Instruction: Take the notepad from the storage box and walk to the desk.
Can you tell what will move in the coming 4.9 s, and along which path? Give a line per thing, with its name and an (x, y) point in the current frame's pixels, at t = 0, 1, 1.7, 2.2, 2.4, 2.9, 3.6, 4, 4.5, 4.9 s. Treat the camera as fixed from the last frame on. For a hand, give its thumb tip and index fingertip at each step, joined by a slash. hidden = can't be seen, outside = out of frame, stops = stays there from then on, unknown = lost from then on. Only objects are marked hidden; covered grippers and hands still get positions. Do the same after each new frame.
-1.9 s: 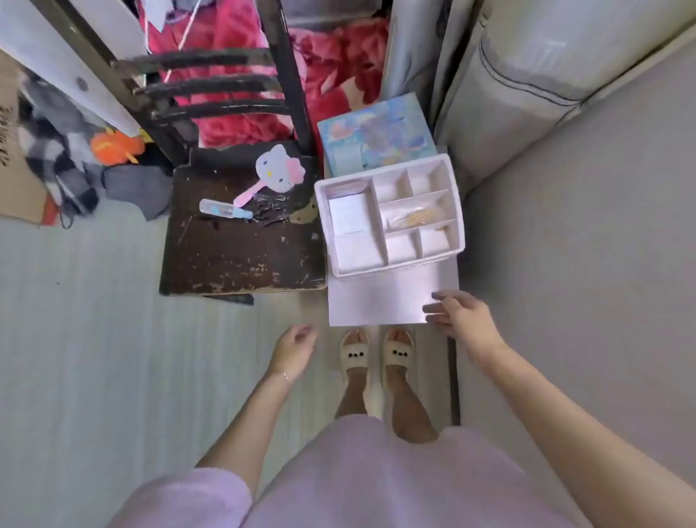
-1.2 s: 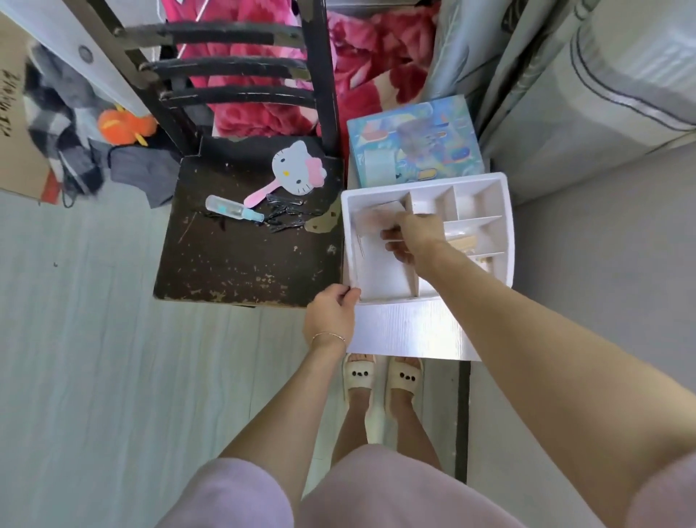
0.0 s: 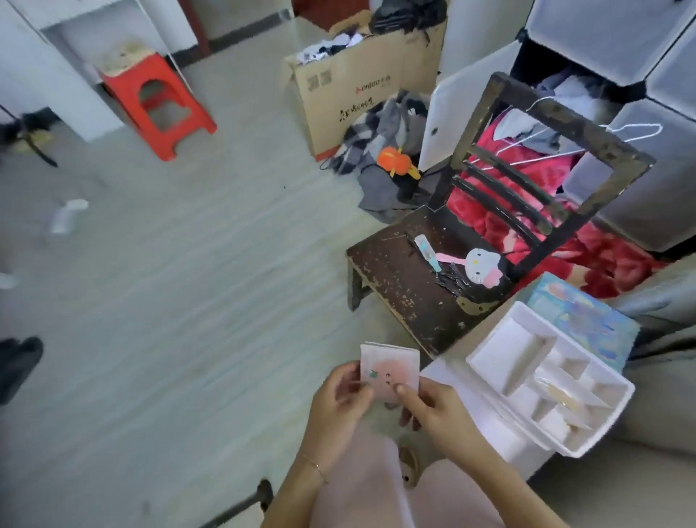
small pink notepad: (389, 372) (238, 263) (140, 157) (69, 126) (59, 115) (20, 74) outside outside outside outside
left hand: (369, 386)/(368, 367) (115, 348)/(124, 342) (55, 247)/(62, 243) outside outside outside outside outside outside outside
right hand: (395, 383)/(390, 400) (253, 268)/(252, 278) (156, 162)/(150, 165) (83, 131)/(82, 136) (73, 122)/(70, 125) (33, 79)/(32, 83) outside outside (13, 3)/(8, 5) outside

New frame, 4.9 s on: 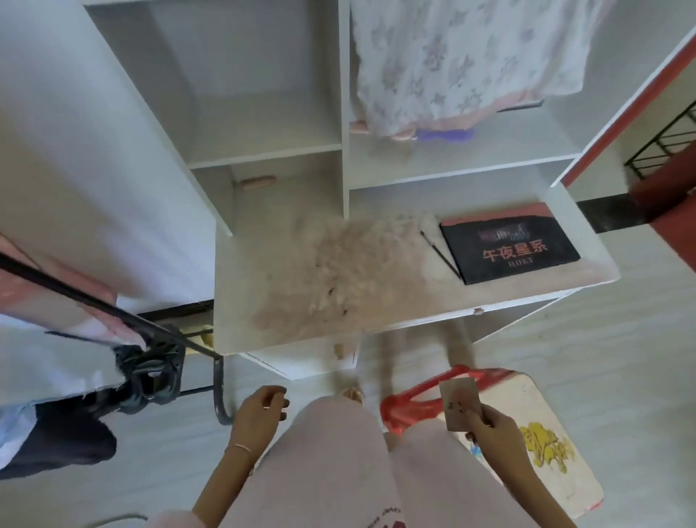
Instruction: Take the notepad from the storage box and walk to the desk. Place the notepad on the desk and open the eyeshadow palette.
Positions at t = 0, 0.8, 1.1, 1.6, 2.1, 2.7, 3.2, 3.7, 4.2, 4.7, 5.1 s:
small pink notepad: (460, 404) (455, 253) (432, 215) (427, 221) (452, 244) (407, 248) (418, 246) stops
black eyeshadow palette: (509, 244) (509, 244) (509, 244) (509, 244) (509, 244) (509, 244) (513, 238) (534, 239) (533, 256) (520, 264) (511, 257)
left hand: (279, 394)/(288, 390) (341, 261)/(347, 254) (426, 219)/(409, 197) (442, 228)/(411, 196) (429, 240)/(432, 234) (391, 223)/(386, 225) (457, 236)/(453, 225) (483, 211)/(492, 212) (465, 211)/(471, 213) (492, 232)/(477, 206) (496, 241)/(477, 218)
right hand: (466, 408)/(459, 419) (459, 249)/(455, 259) (437, 214)/(438, 199) (441, 202)/(427, 208) (475, 251)/(473, 245) (483, 256)/(474, 237) (490, 270)/(477, 233) (514, 198)/(504, 196) (510, 198)/(502, 178) (511, 241)/(501, 221) (500, 232)/(493, 212)

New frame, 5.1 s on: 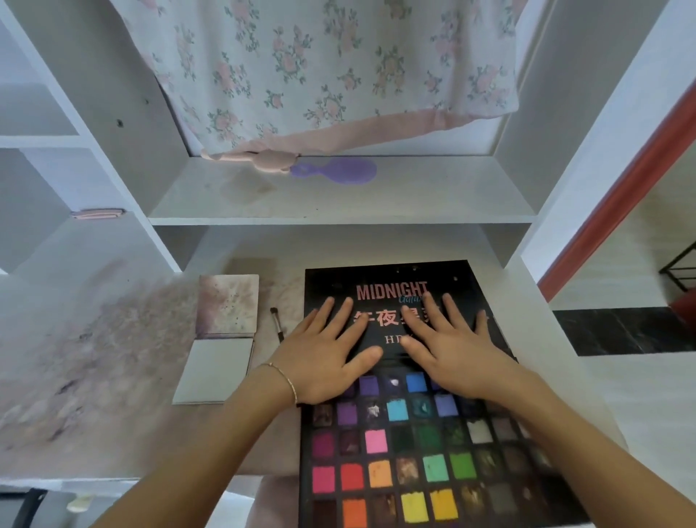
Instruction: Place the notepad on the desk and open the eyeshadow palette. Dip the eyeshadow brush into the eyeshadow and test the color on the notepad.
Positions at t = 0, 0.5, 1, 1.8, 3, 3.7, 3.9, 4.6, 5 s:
small pink notepad: (223, 339) (223, 339) (223, 339) (214, 337) (274, 338) stops
black eyeshadow palette: (419, 383) (392, 327) (405, 314) stops
thin black eyeshadow brush: (278, 327) (278, 327) (278, 327) (267, 290) (388, 303) (358, 294) (353, 294) (352, 294) (336, 292)
left hand: (378, 349)/(367, 305) (358, 281)/(352, 257) (244, 294)/(255, 279) (219, 365)/(196, 311) (242, 319)/(240, 301) (247, 302)/(250, 298) stops
right hand: (400, 335)/(402, 299) (383, 277)/(381, 253) (300, 305)/(304, 303) (284, 295)/(280, 300) (369, 296)/(356, 289) (338, 297)/(336, 310) (336, 297)/(335, 311) (335, 298)/(333, 311) (321, 298)/(318, 304)

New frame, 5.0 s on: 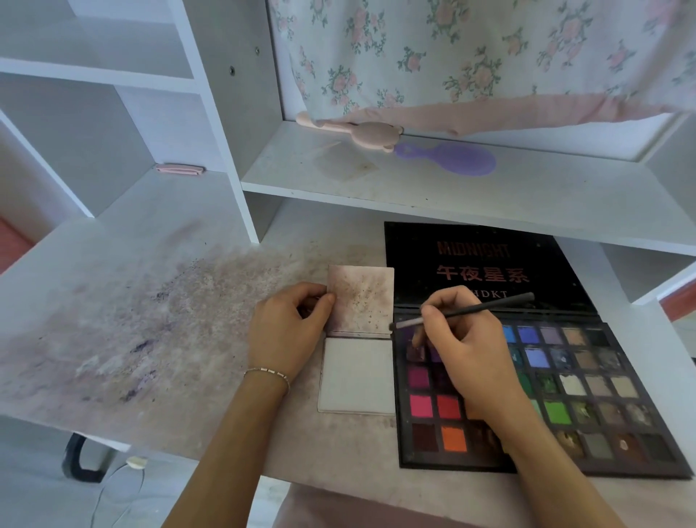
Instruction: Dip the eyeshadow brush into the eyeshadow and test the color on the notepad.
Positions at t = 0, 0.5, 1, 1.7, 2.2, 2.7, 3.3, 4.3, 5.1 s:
thin black eyeshadow brush: (463, 310) (385, 314) (378, 320) (378, 319) (378, 320) (391, 310) (501, 293) (494, 305) (397, 316)
right hand: (420, 306)/(420, 314) (352, 316)/(360, 325) (345, 323)/(353, 332) (347, 322)/(353, 332) (346, 324)/(354, 334) (358, 309)/(362, 319) (462, 298)/(455, 302) (457, 310)/(453, 321) (365, 319)/(369, 325)

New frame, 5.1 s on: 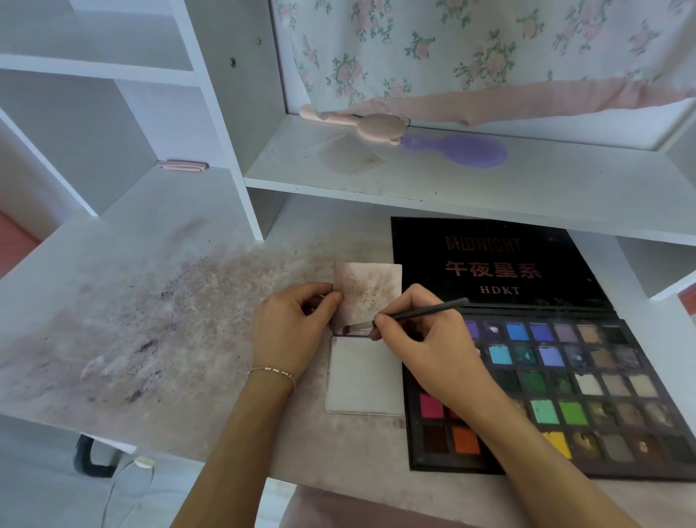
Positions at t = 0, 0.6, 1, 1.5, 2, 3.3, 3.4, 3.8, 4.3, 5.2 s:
thin black eyeshadow brush: (407, 315) (397, 320) (396, 322) (396, 322) (395, 325) (542, 323) (548, 331) (545, 348) (541, 352) (426, 328)
right hand: (373, 318)/(378, 324) (365, 322)/(370, 328) (365, 325)/(369, 330) (364, 324)/(368, 329) (363, 327)/(367, 334) (492, 306)/(493, 301) (496, 316)/(500, 314) (495, 336)/(499, 339) (492, 342)/(496, 345) (390, 327)/(385, 327)

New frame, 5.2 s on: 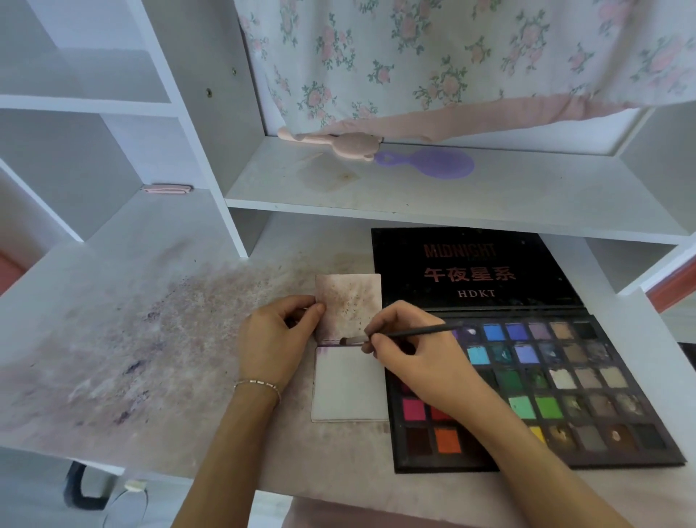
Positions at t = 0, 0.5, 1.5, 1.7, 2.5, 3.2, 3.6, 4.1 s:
thin black eyeshadow brush: (402, 333) (386, 337) (383, 340) (383, 338) (384, 339) (487, 308) (539, 302) (525, 308)
right hand: (368, 334)/(362, 334) (353, 343)/(354, 345) (352, 347)/(350, 346) (353, 344)/(351, 346) (353, 344)/(351, 345) (445, 302)/(433, 295) (497, 307)/(493, 308) (485, 316)/(486, 322)

